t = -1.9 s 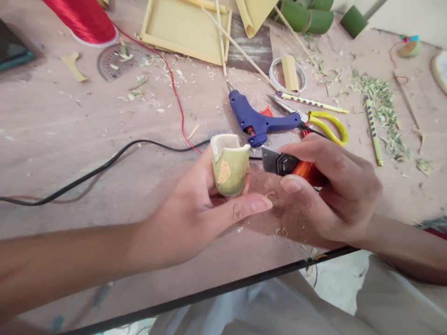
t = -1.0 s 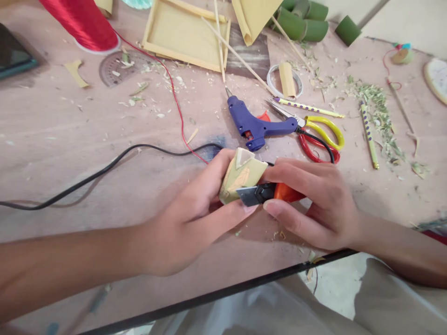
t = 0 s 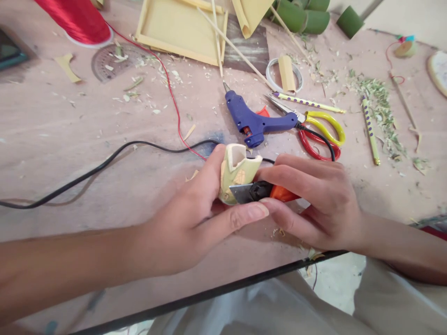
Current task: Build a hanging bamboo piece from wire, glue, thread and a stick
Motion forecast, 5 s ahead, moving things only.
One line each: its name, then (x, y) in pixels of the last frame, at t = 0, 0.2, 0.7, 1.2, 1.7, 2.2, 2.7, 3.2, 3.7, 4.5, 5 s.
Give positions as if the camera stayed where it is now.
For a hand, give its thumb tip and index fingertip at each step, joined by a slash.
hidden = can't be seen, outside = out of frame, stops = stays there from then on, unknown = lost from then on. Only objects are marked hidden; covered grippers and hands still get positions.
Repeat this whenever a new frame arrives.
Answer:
notched pale green bamboo piece: (238, 171) (237, 172) (232, 170) (231, 172) (233, 175) (231, 176) (224, 177) (234, 167) (248, 192) (245, 190) (245, 190)
orange and black utility knife: (274, 192) (273, 191) (272, 188) (274, 192) (271, 196) (270, 198) (289, 181) (299, 165) (299, 151) (265, 184) (262, 185)
left hand: (266, 203)/(255, 178) (262, 198)/(255, 172) (265, 193)/(254, 175) (274, 211)/(251, 180) (269, 220)/(251, 182) (272, 213)/(251, 183) (267, 204)/(246, 182) (252, 189)/(253, 145) (249, 207)/(246, 177) (243, 200)/(231, 187) (242, 199)/(231, 188)
right hand: (257, 203)/(254, 184) (258, 202)/(255, 184) (252, 201)/(250, 180) (254, 211)/(253, 189) (257, 212)/(252, 190) (255, 207)/(252, 189) (262, 194)/(261, 169) (269, 185)/(267, 153) (282, 168)/(268, 159) (265, 198)/(279, 192) (266, 195)/(279, 193)

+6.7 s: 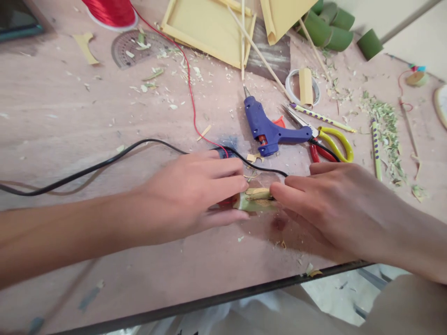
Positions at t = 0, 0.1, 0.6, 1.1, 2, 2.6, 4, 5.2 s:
notched pale green bamboo piece: (256, 200) (255, 199) (255, 200) (254, 200) (257, 200) (252, 209) (249, 201) (249, 205)
orange and black utility knife: hidden hidden (274, 200) (283, 196) (301, 187) (276, 211) (351, 112) (281, 198)
left hand: (251, 210)/(235, 200) (251, 211)/(236, 200) (251, 211)/(236, 199) (248, 205)/(236, 198) (247, 211)/(245, 197) (254, 207)/(237, 211) (245, 208)/(244, 196) (241, 210)/(249, 198)
right hand: (270, 216)/(290, 211) (269, 216)/(291, 211) (279, 213)/(297, 215) (276, 210)/(286, 212) (289, 192)/(307, 205) (262, 210)/(278, 223) (341, 114)/(344, 112) (282, 203)/(277, 196)

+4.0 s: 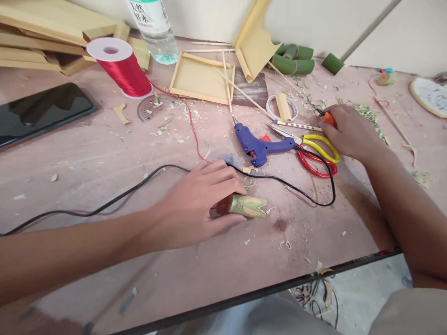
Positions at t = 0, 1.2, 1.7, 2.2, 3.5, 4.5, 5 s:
orange and black utility knife: (328, 118) (273, 200) (266, 205) (284, 202) (284, 203) (280, 216) (266, 212)
left hand: (246, 214)/(244, 203) (243, 215)/(248, 204) (245, 216)/(236, 214) (244, 218)/(248, 207) (244, 217)/(240, 212) (244, 216)/(247, 209) (245, 217)/(245, 211)
right hand: (320, 121)/(323, 119) (274, 203)/(271, 198) (272, 208)/(259, 196) (274, 209)/(258, 194) (272, 210)/(255, 193) (286, 216)/(265, 197) (273, 214)/(259, 198)

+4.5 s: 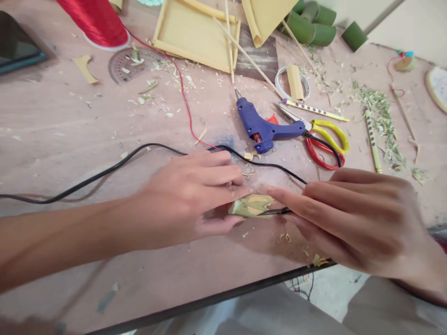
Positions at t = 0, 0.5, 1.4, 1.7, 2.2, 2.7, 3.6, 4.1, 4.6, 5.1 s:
orange and black utility knife: (288, 210) (270, 204) (281, 195) (264, 205) (264, 204) (264, 204) (264, 203) (266, 203) (293, 198) (351, 94)
left hand: (244, 208)/(248, 200) (246, 209)/(245, 202) (244, 209)/(233, 207) (245, 209)/(232, 206) (245, 208)/(236, 205) (245, 210)/(238, 203) (246, 210)/(236, 205) (246, 209)/(237, 206) (244, 211)/(254, 196) (249, 212)/(256, 199)
right hand: (293, 210)/(272, 188) (277, 206)/(263, 189) (276, 204)/(254, 186) (275, 204)/(256, 184) (276, 205)/(257, 187) (275, 204)/(254, 186) (276, 206)/(255, 188) (277, 204)/(259, 189) (294, 204)/(268, 183) (337, 91)/(343, 104)

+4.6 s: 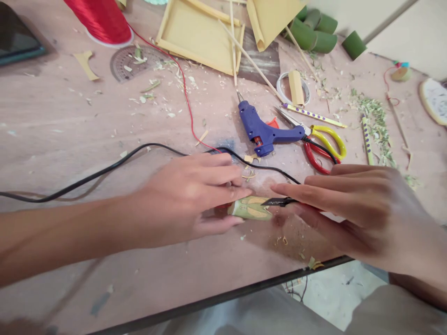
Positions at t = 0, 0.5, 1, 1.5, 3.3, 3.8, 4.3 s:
notched pale green bamboo piece: (250, 208) (254, 215) (254, 219) (236, 199) (261, 218) (291, 221) (304, 196)
orange and black utility knife: (292, 202) (349, 102) (355, 110) stops
red thread: (187, 100) (187, 100) (187, 100) (187, 100) (201, 145) (219, 148) (225, 144)
left hand: (243, 214)/(253, 199) (248, 215)/(255, 202) (252, 232)/(262, 205) (250, 188)/(237, 192) outside/(85, 3) (163, 67)/(139, 78) (165, 80)/(154, 87)
right hand: (292, 209)/(268, 187) (336, 99)/(341, 111) (270, 158)/(259, 140) (245, 211)/(249, 186) (248, 217)/(242, 204) (317, 147)/(310, 152) (322, 157)/(327, 139)

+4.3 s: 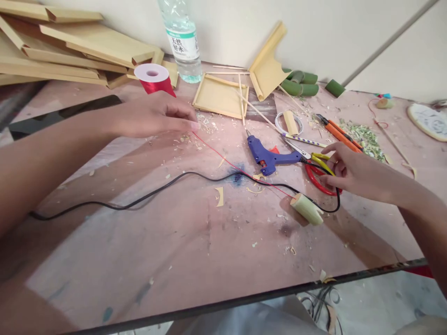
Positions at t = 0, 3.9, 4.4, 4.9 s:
notched pale green bamboo piece: (307, 208) (294, 211) stops
scissors with yellow and red handles: (314, 164) (270, 127) (269, 119) (268, 127)
red thread: (236, 167) (249, 159) stops
left hand: (197, 127)/(188, 131) (221, 113)/(216, 112) (220, 112)/(214, 113) (224, 106)/(214, 110)
right hand: (321, 175)/(324, 159) (275, 130)/(303, 116) (278, 125)/(294, 118) (277, 130)/(289, 123)

